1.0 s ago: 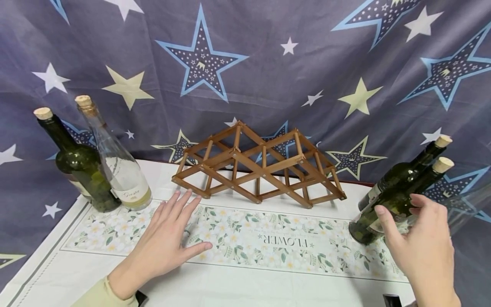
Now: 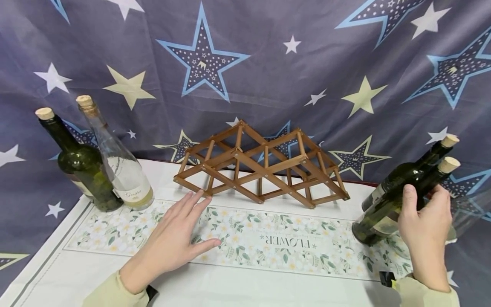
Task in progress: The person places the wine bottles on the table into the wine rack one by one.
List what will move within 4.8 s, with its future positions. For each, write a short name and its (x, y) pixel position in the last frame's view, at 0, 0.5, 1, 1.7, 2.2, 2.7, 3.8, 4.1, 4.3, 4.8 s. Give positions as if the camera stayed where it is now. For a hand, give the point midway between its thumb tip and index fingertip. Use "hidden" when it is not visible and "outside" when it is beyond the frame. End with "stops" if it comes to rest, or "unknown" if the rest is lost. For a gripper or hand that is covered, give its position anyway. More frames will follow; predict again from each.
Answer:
dark green wine bottle with cream and brown label: (394, 210) (393, 211) (390, 212) (369, 215) (344, 215) (323, 218) (291, 220) (283, 223) (281, 223) (276, 226)
left hand: (209, 217) (211, 218) (210, 218) (210, 218) (211, 219) (213, 220) (240, 222) (244, 226) stops
right hand: (412, 184) (409, 187) (406, 189) (387, 192) (366, 193) (346, 197) (321, 203) (314, 205) (311, 206) (305, 209)

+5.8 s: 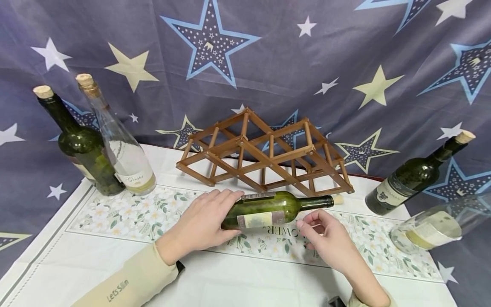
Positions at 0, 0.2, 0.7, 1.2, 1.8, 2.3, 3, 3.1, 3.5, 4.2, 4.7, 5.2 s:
dark green wine bottle with cream and brown label: (270, 210) (269, 211) (269, 216) (270, 222) (269, 226) (270, 225) (278, 226) (281, 225) (296, 226) (319, 225) (335, 226) (346, 226)
left hand: (237, 212) (235, 211) (236, 215) (236, 221) (234, 224) (235, 222) (236, 217) (235, 216) (229, 218) (213, 219) unknown
right hand: (293, 220) (296, 223) (295, 215) (292, 220) (290, 226) (292, 226) (299, 230) (302, 230) (316, 235) (335, 240) (350, 245) (360, 248)

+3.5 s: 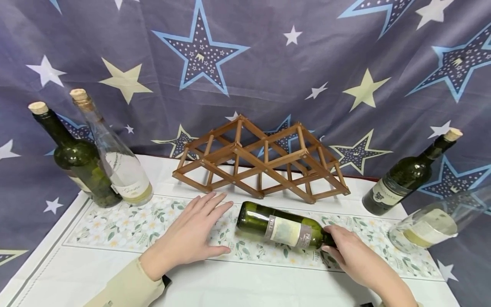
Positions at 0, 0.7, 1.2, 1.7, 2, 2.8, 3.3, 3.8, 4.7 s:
dark green wine bottle with cream and brown label: (293, 229) (316, 228) (333, 229) (343, 228) (348, 226) (350, 224) (342, 223) (335, 218) (323, 203)
left hand: (226, 224) (210, 225) unknown
right hand: (313, 238) (332, 242) (348, 247) (359, 249) (362, 248) (363, 247) (352, 258) (342, 257) (322, 238)

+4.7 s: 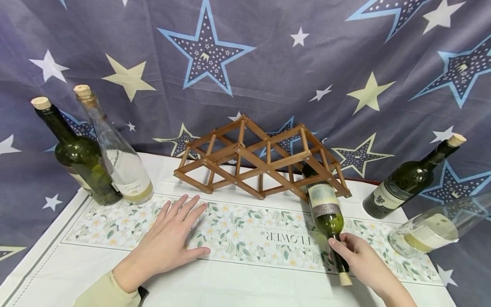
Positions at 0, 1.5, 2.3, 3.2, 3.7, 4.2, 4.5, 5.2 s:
dark green wine bottle with cream and brown label: (325, 206) (319, 191) stops
right hand: (323, 241) (316, 215) (314, 210) (342, 209) (380, 212) (435, 209) (467, 204) (476, 196)

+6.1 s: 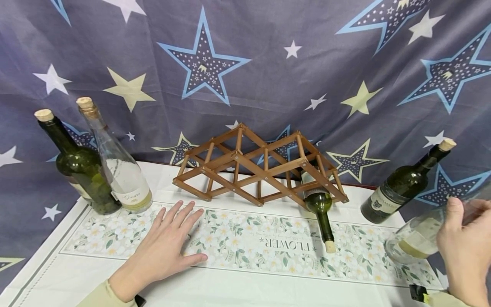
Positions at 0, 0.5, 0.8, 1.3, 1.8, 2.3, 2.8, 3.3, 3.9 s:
clear glass wine bottle with white and gold label: (434, 230) (431, 228) (429, 227) (422, 221) (403, 211) (380, 208) (356, 208) (325, 213) (300, 215)
right hand: (453, 200) (457, 196) (460, 196) (463, 192) (457, 184) (434, 184) (397, 187) (362, 193) (339, 194)

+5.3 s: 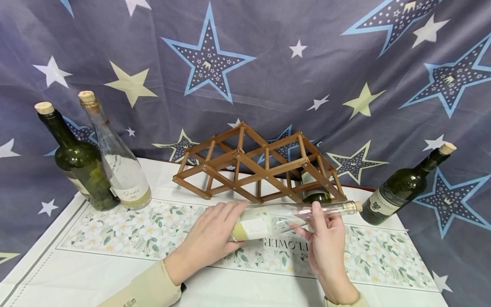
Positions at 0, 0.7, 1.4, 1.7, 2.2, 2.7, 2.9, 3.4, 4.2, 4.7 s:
clear glass wine bottle with white and gold label: (271, 222) (266, 218) (258, 214) (255, 217) (255, 226) (255, 231) (255, 231) (261, 230) (272, 226) (282, 223)
left hand: (241, 222) (235, 217) (229, 215) (226, 217) (226, 225) (226, 230) (225, 230) (226, 224) (217, 215) (209, 216)
right hand: (308, 201) (298, 209) (291, 224) (288, 223) (282, 222) (280, 227) (280, 228) (285, 228) (299, 234) (309, 234)

